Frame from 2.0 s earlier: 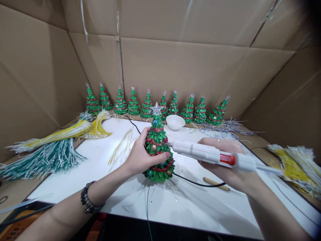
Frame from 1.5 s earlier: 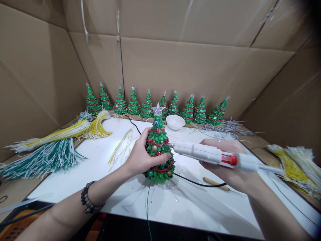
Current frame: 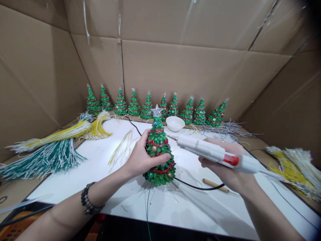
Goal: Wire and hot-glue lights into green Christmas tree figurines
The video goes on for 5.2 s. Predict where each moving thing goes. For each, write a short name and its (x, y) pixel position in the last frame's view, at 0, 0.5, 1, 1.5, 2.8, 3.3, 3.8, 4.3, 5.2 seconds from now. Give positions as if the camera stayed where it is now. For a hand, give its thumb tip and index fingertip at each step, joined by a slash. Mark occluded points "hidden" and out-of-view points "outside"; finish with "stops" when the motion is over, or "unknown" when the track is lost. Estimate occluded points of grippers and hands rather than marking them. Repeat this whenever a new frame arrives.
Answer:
green Christmas tree figurine with star: (159, 154) (154, 150) (154, 147) (153, 149) (155, 151) (163, 167) (165, 173) (165, 169) (172, 167)
white hot glue gun: (217, 155) (190, 146) (190, 151) stops
left hand: (171, 155)/(160, 135) (161, 139)/(153, 134) (154, 133)/(151, 134) (152, 133)/(152, 134) (157, 139)/(151, 133) (164, 152)/(164, 145) (165, 162)/(167, 148) (166, 156)/(154, 131) (166, 152)/(161, 144)
right hand: (202, 157)/(204, 162) (199, 151)/(191, 139) (169, 173)/(162, 170) (153, 166)/(141, 164) (169, 174)/(165, 172) (158, 203)/(156, 197) (156, 213)/(161, 189) (160, 211)/(159, 189) (172, 208)/(158, 197)

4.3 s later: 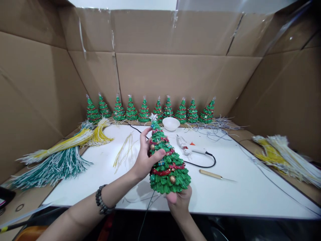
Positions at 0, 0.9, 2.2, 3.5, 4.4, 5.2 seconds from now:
green Christmas tree figurine with star: (165, 161) (171, 159) (167, 160) hidden (176, 178) (172, 176)
left hand: (165, 149)/(153, 131) (165, 147)/(160, 141) (162, 146)/(155, 143) (159, 139)/(158, 133) (154, 168)/(157, 169) (154, 171)/(152, 175)
right hand: (164, 194)/(161, 179) (173, 189)/(161, 185) (159, 185)/(157, 191) unknown

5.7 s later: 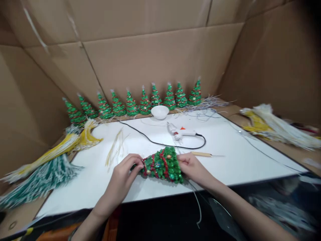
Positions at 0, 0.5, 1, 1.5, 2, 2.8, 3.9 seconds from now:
left hand: (141, 164)/(142, 169) (140, 165)/(141, 169) (139, 166)/(141, 171) (139, 169)/(141, 172) (142, 172)/(141, 162) (139, 169)/(141, 170) (140, 173)/(144, 172)

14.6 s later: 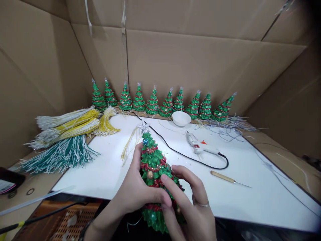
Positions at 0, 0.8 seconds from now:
left hand: (176, 200)/(148, 143) (181, 216)/(153, 146)

